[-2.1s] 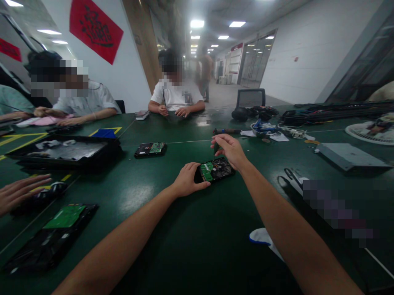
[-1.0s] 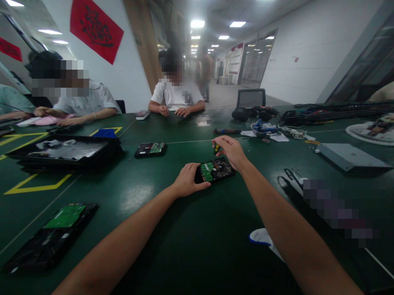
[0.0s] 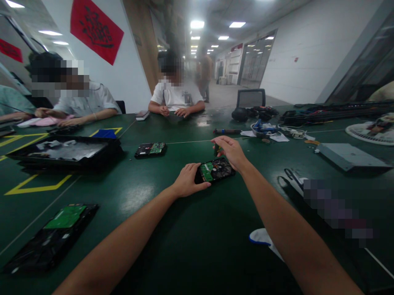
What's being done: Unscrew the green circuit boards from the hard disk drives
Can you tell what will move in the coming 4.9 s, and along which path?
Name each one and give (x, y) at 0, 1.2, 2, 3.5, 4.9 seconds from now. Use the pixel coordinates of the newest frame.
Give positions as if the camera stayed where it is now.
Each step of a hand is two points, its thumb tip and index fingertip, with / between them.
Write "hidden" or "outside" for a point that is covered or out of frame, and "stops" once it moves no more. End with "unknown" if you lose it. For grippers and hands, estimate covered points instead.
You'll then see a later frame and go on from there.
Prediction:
yellow and black screwdriver: (216, 150) (219, 146) (217, 141) (217, 142) (235, 159)
right hand: (216, 139)/(213, 142) (213, 141)/(216, 135) (214, 143)/(215, 135) (214, 144)/(214, 131) (228, 161)/(228, 160)

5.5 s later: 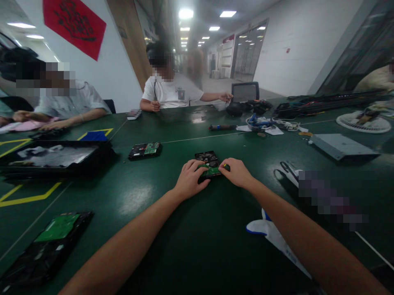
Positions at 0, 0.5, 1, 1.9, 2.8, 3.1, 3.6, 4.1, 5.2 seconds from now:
yellow and black screwdriver: (226, 166) (229, 165) (229, 166) (221, 164) (230, 151) (231, 150) (231, 150) (232, 151) (228, 151)
left hand: (208, 180)/(210, 170) (207, 179)/(209, 170) (208, 179)/(198, 161) (206, 182)/(197, 175) (205, 181)/(206, 173) stops
right hand: (220, 167)/(220, 169) (225, 165)/(223, 165) (232, 168)/(226, 160) (223, 166)/(213, 159) (222, 154)/(231, 141) (223, 154)/(231, 141) (223, 154)/(230, 141) (226, 152)/(234, 140) (223, 155)/(225, 141)

